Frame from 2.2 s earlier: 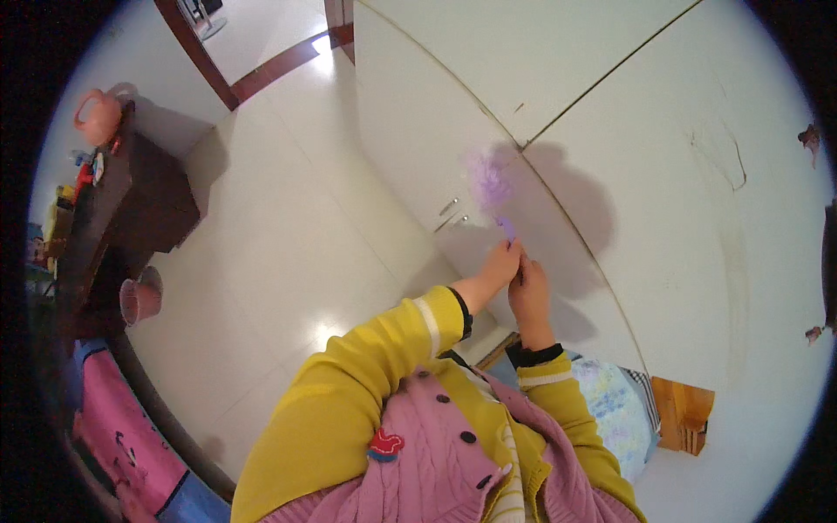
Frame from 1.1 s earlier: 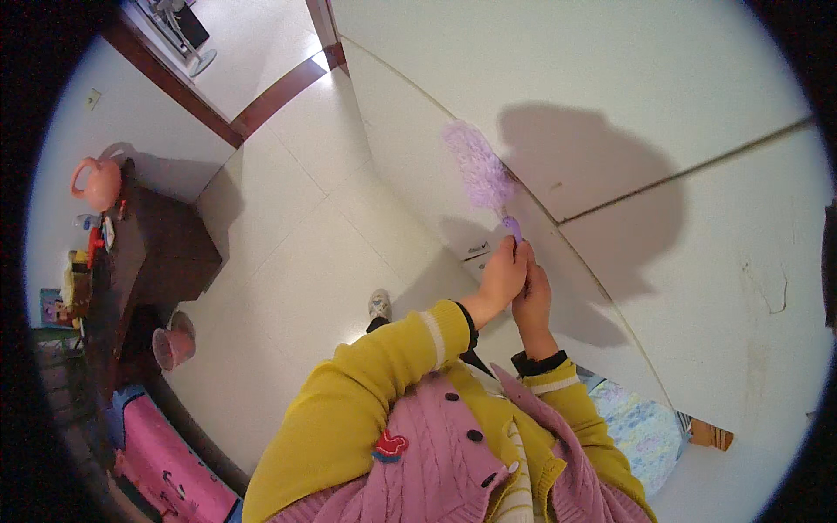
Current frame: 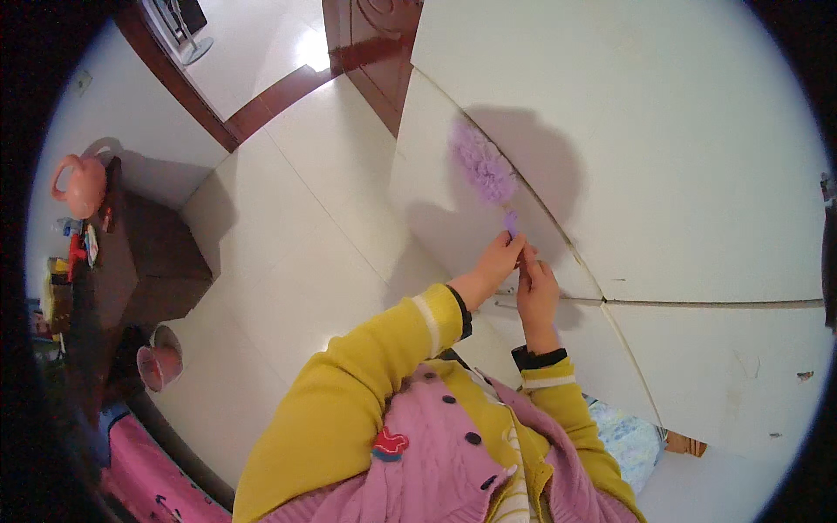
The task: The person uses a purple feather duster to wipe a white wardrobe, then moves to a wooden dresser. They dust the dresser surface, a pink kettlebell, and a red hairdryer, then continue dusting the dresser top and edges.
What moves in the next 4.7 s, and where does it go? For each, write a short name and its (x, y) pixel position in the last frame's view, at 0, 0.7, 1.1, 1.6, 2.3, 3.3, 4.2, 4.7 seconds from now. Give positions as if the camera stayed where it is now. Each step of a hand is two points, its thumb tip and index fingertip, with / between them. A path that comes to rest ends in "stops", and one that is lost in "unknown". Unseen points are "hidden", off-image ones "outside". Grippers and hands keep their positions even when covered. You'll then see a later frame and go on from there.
purple feather duster: (501, 196) (451, 164) (438, 156) (469, 229) (482, 263) (484, 257) (455, 225) (458, 249)
left hand: (517, 236)/(523, 247) (466, 197)/(484, 210) (456, 192)/(469, 209) (488, 251)/(498, 269) (499, 287)/(505, 304) (508, 295)/(509, 303) (479, 276)/(488, 287) (459, 261)/(469, 269)
right hand: (524, 271)/(524, 243) (478, 219)/(475, 191) (457, 215)/(456, 196) (478, 273)/(482, 268) (486, 304)/(488, 301) (498, 309)/(500, 300) (475, 276)/(474, 253) (466, 267)/(464, 258)

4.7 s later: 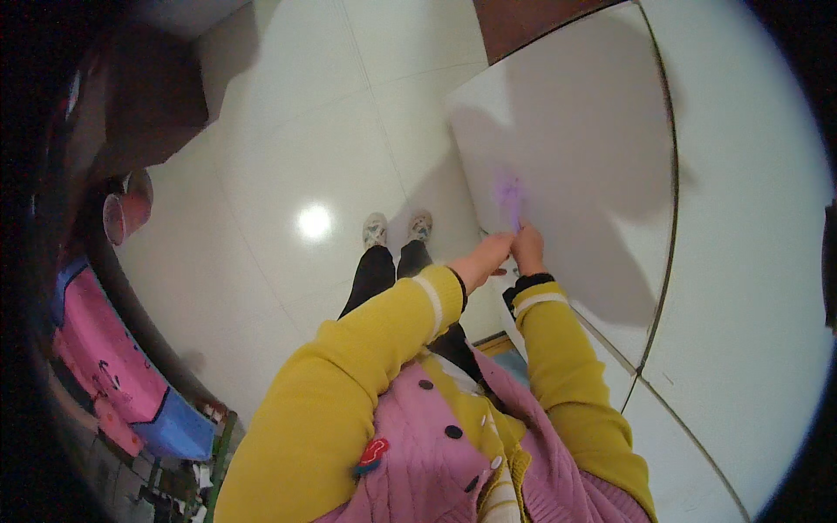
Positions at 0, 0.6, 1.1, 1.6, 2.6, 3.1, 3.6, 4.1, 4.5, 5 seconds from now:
purple feather duster: (511, 204) (486, 148) (483, 195) (473, 144) (548, 201) (616, 161) hidden hidden hidden hidden
left hand: (516, 230)/(518, 240) (488, 176)/(495, 183) (485, 199)/(488, 204) (453, 195)/(463, 201) (517, 250)/(516, 253) (621, 232)/(618, 236) (791, 371)/(820, 311) unknown
right hand: (511, 229)/(512, 216) (484, 180)/(489, 166) (487, 207)/(490, 203) (483, 168)/(481, 160) (540, 272)/(550, 245) (593, 263)/(612, 228) (770, 337)/(798, 309) unknown

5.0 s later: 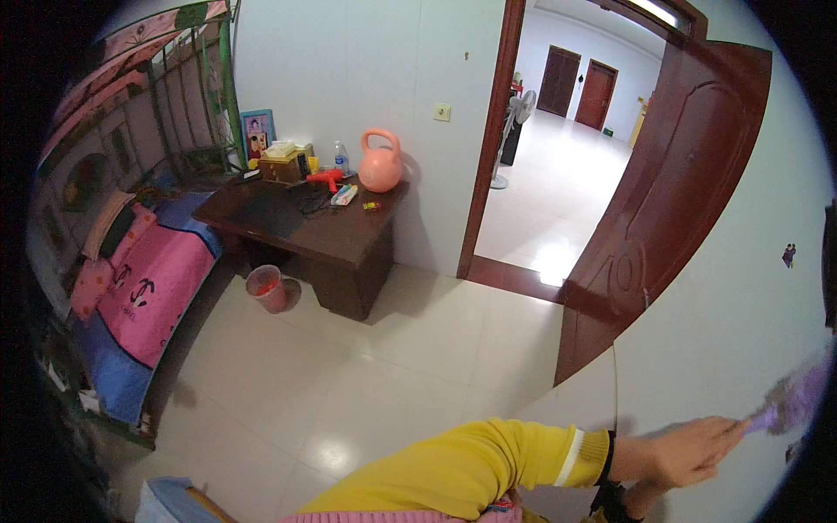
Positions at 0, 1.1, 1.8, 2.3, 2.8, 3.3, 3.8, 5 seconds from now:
purple feather duster: (778, 412) hidden (701, 502) hidden outside outside outside outside
left hand: (706, 472)/(738, 417) (718, 487)/(741, 441) (681, 456)/(687, 439) (705, 488)/(723, 449) (699, 504)/(727, 463) (693, 519)/(727, 481) (699, 509)/(726, 473) (611, 470)/(613, 451)

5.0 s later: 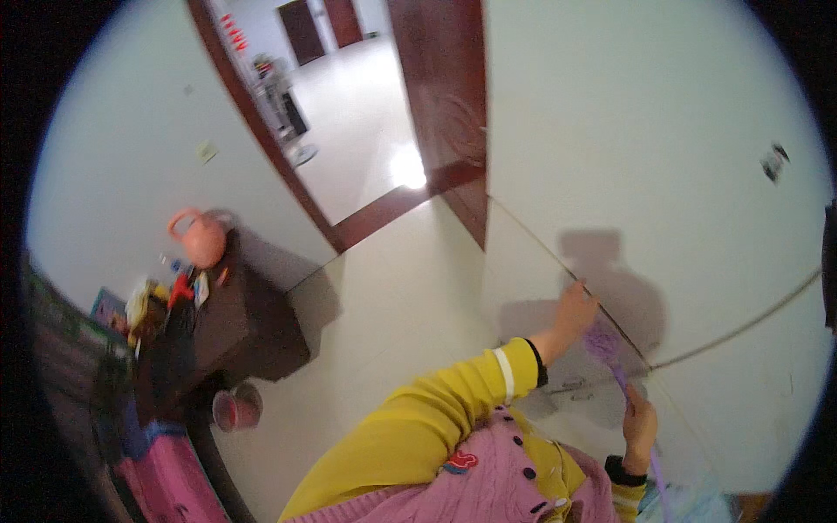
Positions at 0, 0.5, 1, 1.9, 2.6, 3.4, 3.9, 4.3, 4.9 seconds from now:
purple feather duster: (612, 362) (573, 336) (467, 299) (413, 246) (363, 251) (256, 315) (247, 272) (235, 281) (227, 314)
left hand: (592, 294)/(578, 277) (520, 272)/(515, 258) unknown
right hand: (627, 402)/(625, 386) (593, 370)/(589, 357) (501, 320)/(492, 310) (442, 261)/(437, 252) (391, 266)/(385, 256) (279, 304)/(270, 303) (265, 270)/(258, 268) (251, 276)/(244, 276) (244, 303)/(235, 306)

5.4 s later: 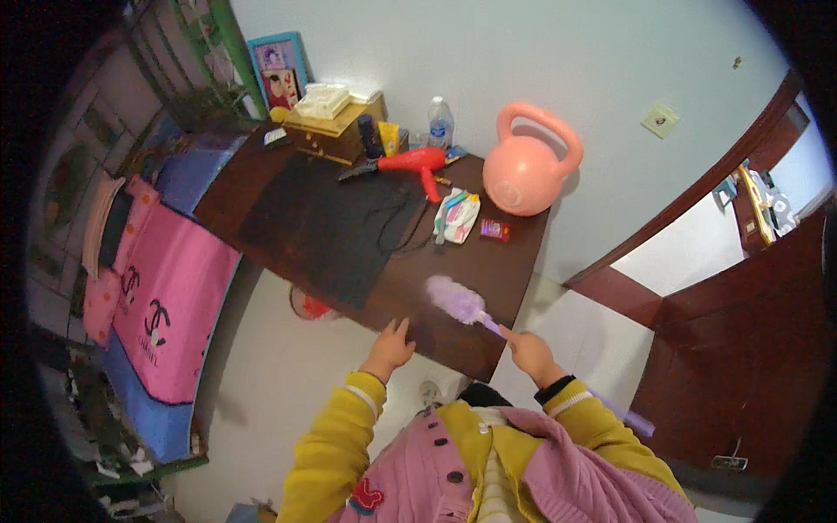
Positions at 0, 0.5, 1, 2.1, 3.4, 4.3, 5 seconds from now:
purple feather duster: (479, 315) (562, 210) (547, 178) (612, 175) (535, 171) (573, 215) (565, 245)
pink kettlebell: (527, 163) (527, 163) (527, 163) (527, 163) (506, 182) (521, 175) (531, 170)
left hand: (413, 344)/(405, 318) (448, 255)/(439, 239) (530, 182)/(507, 175) (523, 129)/(520, 134) (483, 166)/(483, 168) (497, 139)/(498, 142) (527, 112)/(528, 121)
right hand: (510, 351)/(497, 337) (575, 260)/(575, 238) (570, 227)/(565, 203) (619, 234)/(621, 211) (575, 213)/(569, 194) (586, 256)/(586, 240) (578, 282)/(576, 265)

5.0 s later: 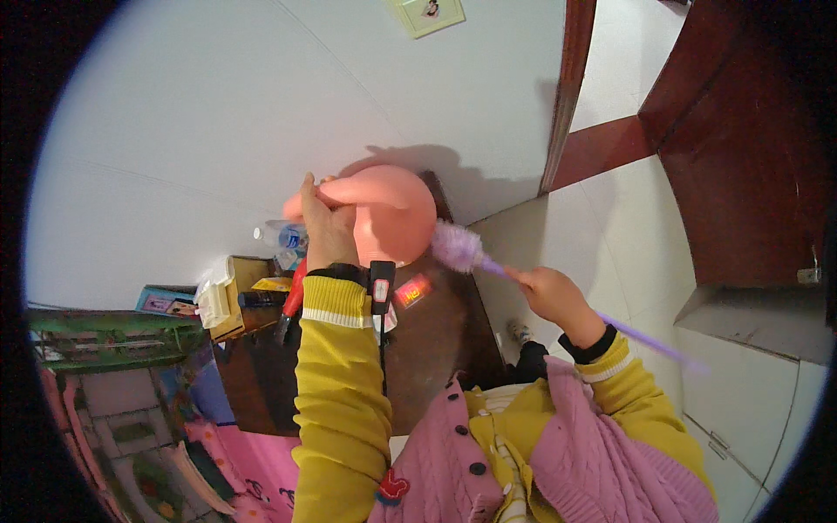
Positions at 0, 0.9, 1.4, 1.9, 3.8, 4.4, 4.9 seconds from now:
purple feather duster: (476, 259) (361, 243) (351, 233) (399, 260) (380, 11) (493, 27) (505, 44)
left hand: (307, 175)/(318, 180) (367, 237)/(362, 238) (368, 227)/(364, 227) (423, 240)/(419, 239) (444, 88)/(418, 81) (495, 121)/(478, 114) (535, 69)/(513, 80)
right hand: (522, 284)/(505, 268) (428, 259)/(402, 243) (407, 262)/(374, 245) (448, 283)/(425, 269) (461, 67)/(454, 29) (534, 98)/(524, 69) (576, 85)/(563, 59)

